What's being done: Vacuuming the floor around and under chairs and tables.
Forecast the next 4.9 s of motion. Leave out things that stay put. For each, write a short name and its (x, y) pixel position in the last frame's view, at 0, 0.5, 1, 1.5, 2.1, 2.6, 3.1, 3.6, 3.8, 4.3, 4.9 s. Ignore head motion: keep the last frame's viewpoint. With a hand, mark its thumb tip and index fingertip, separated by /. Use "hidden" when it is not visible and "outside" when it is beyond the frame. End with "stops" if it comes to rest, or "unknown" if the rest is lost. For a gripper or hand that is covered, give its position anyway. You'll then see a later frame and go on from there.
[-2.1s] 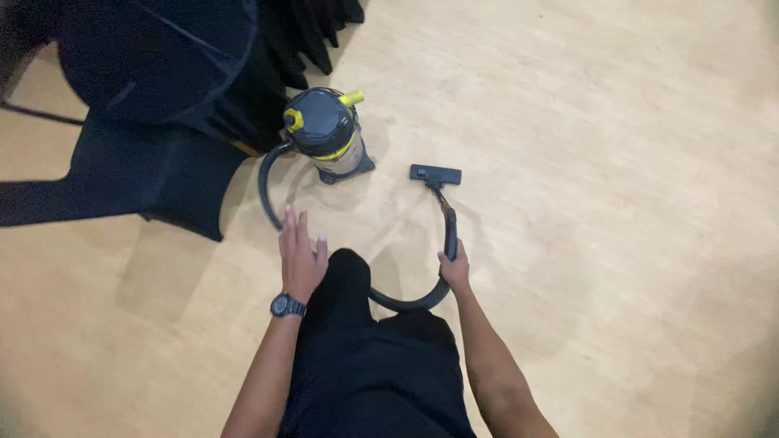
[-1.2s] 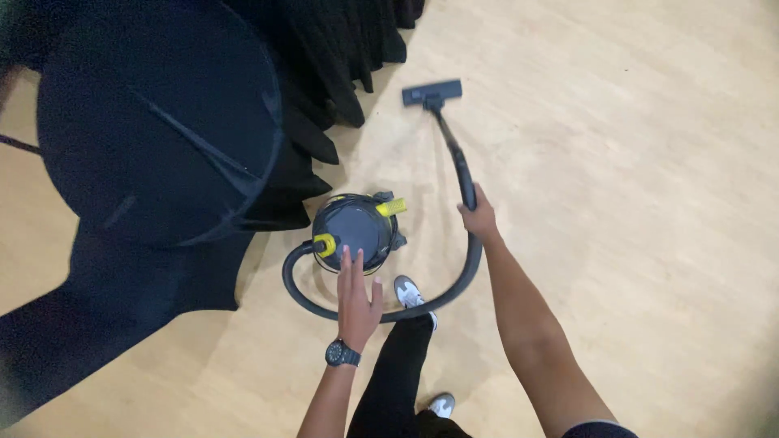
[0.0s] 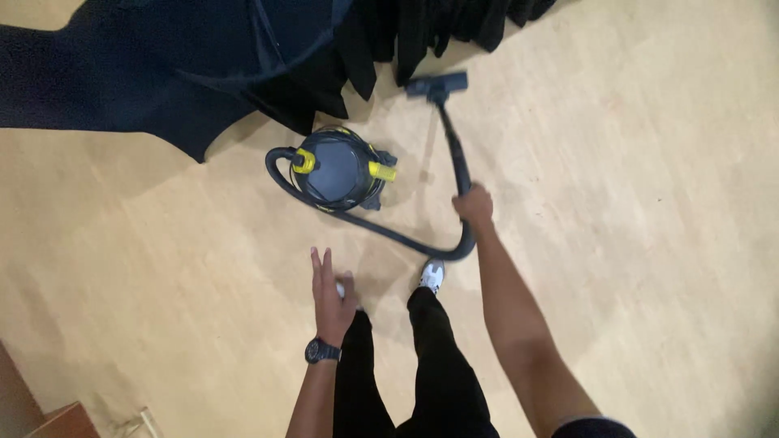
black vacuum wand with floor nozzle and hose: (454, 144) (435, 195) (424, 310) (423, 348) (497, 357) (337, 307) (193, 226) (230, 300) (220, 321) (207, 351) (200, 365)
left hand: (348, 273)/(328, 249) (310, 334)/(286, 313) outside outside (364, 434)/(358, 400) (372, 319)/(367, 322) (322, 356)/(306, 342) (71, 320)/(92, 294) outside/(13, 296) (3, 345)/(67, 310) outside
right hand: (457, 196)/(465, 191) (435, 246)/(440, 250) (422, 355)/(429, 353) (416, 381)/(420, 381) (435, 409)/(451, 406) outside/(379, 428) (174, 262)/(209, 238) (222, 321)/(241, 300) (215, 343)/(216, 310) (246, 344)/(256, 319) (260, 333)/(273, 310)

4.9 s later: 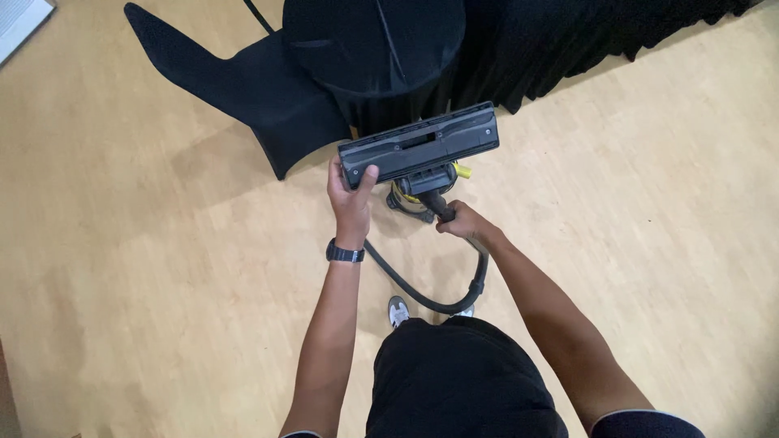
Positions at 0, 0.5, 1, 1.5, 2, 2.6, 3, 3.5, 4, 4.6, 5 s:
black vacuum wand with floor nozzle and hose: (441, 208) (438, 209) (436, 212) (435, 217) (427, 216) (328, 226) (296, 234) (323, 235) (343, 237) (371, 245) (378, 248)
left hand: (374, 169)/(357, 151) (357, 181)/(347, 166) (364, 174)/(334, 144) (374, 178)/(387, 161) (344, 190)/(318, 170) (261, 210)/(280, 211) (193, 228)/(218, 224) (284, 272)/(267, 272) (282, 353)/(269, 356) (378, 354)/(367, 358) (364, 353)/(354, 353)
right hand: (437, 229)/(443, 216) (435, 227)/(441, 224) (436, 228)/(441, 224) (436, 231)/(441, 227) (424, 223)/(435, 220) (397, 245)/(405, 235) (429, 251)/(439, 249) (365, 242)/(398, 252) (372, 245)/(396, 238) (390, 244)/(408, 238) (407, 247)/(423, 241)

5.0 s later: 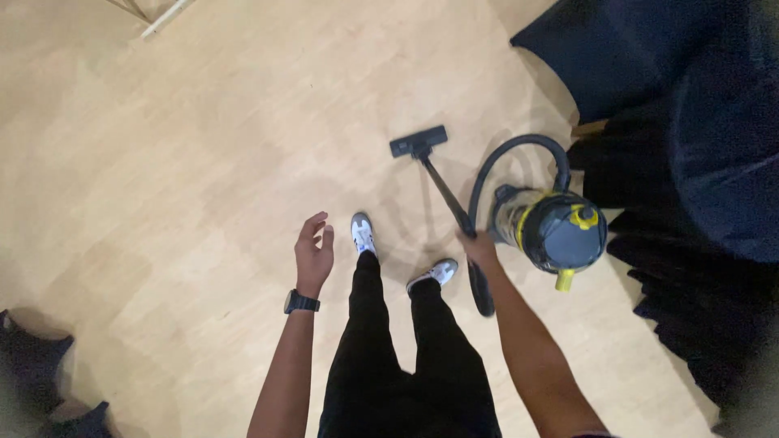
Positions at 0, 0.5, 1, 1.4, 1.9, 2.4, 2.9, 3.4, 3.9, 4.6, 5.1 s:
black vacuum wand with floor nozzle and hose: (448, 197) (405, 110) (380, 74) outside outside outside outside outside outside outside outside
left hand: (328, 227)/(325, 214) (274, 193)/(271, 180) (222, 125)/(216, 115) (157, 11)/outside outside outside outside outside outside outside outside
right hand: (455, 232)/(466, 249) (405, 156)/(413, 148) (390, 122)/(399, 125) (343, 11)/(355, 15) (340, 3)/outside outside outside outside outside outside outside

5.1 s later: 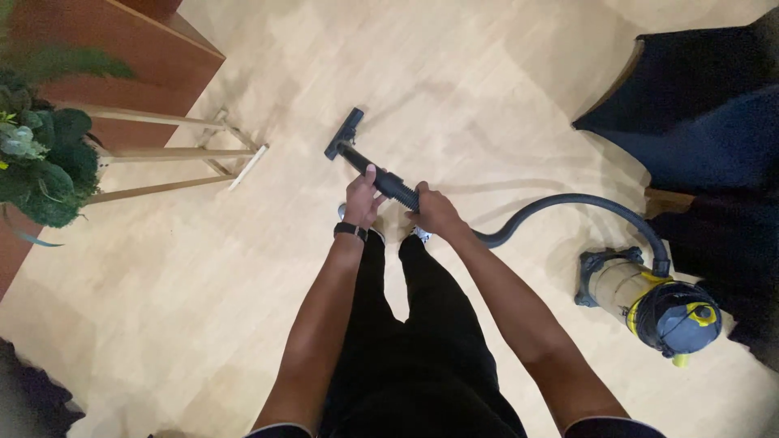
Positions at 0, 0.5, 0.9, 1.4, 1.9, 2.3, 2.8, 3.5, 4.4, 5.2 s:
black vacuum wand with floor nozzle and hose: (368, 169) (357, 184) (353, 204) (395, 275) (434, 287) (465, 308) (467, 301) (484, 357) outside outside
left hand: (372, 165)/(382, 170) (373, 191)/(382, 196) (377, 221)/(385, 222) (397, 270)/(409, 269) (422, 311)/(411, 299) (395, 433)/(387, 421) outside outside outside outside
right hand: (408, 216)/(420, 193) (403, 240)/(412, 215) (404, 266)/(409, 246) (433, 334)/(434, 316) (479, 345)/(495, 343) (512, 364)/(527, 366) (495, 340)/(511, 348) (499, 398)/(512, 398) outside outside

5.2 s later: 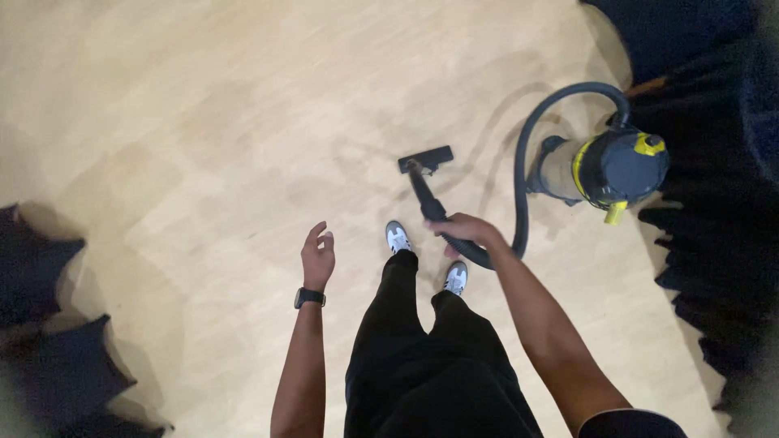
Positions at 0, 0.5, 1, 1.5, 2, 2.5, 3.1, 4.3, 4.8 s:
black vacuum wand with floor nozzle and hose: (422, 192) (394, 180) (404, 200) (378, 233) (316, 270) (224, 301) (210, 300) (68, 323) (29, 322)
vacuum canister with black and yellow lid: (602, 168) (602, 168) (602, 168) (602, 168) (602, 168) (602, 168) (492, 231) hidden hidden
left hand: (329, 233)/(324, 222) (324, 210)/(322, 199) (305, 234)/(302, 224) (277, 306)/(273, 296) (256, 371)/(251, 363) (206, 406)/(202, 397) (147, 419)/(144, 411) (36, 436)/outside (34, 423)/(27, 426)
right hand: (427, 221)/(438, 240) (393, 204)/(406, 213) (415, 237)/(423, 234) (399, 270)/(405, 260) (360, 300)/(362, 290) (263, 308)/(263, 299) (245, 319)/(249, 308) (98, 321)/(102, 313) (61, 318)/(67, 311)

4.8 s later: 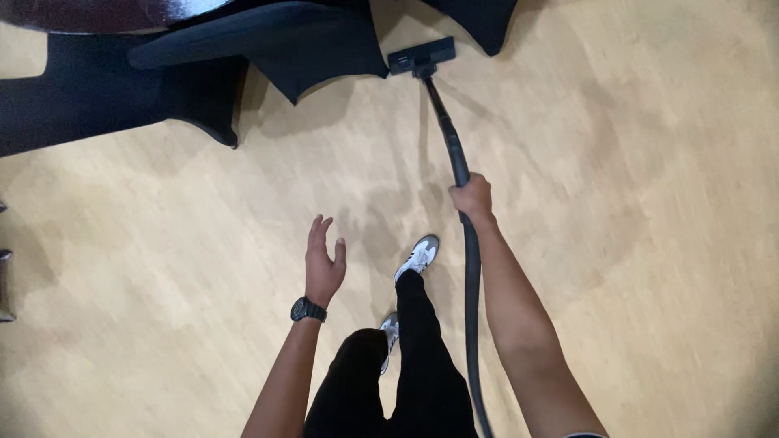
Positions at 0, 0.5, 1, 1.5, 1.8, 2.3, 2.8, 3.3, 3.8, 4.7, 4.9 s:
black vacuum wand with floor nozzle and hose: (447, 128) (437, 208) (397, 176) (372, 293) (338, 270) (309, 358) (265, 315) (220, 203) (259, 247) (206, 322) (188, 344)
left hand: (340, 240)/(330, 218) (323, 247)/(315, 226) (268, 286)/(259, 265) (239, 303)/(232, 284) (212, 336)/(204, 318) (178, 425)/(167, 411) (120, 417)/(107, 402) (86, 286)/(79, 268) (85, 264)/(80, 244) (67, 351)/(62, 333) (33, 377)/(25, 361)
right hand: (453, 186)/(459, 186) (450, 278)/(457, 272) (410, 231)/(418, 225) (388, 358)/(395, 347) (353, 318)/(364, 309) (328, 400)/(338, 392) (283, 356)/(294, 346) (234, 253)/(247, 245) (250, 296)/(261, 297) (209, 358)/(218, 356) (197, 384)/(206, 381)

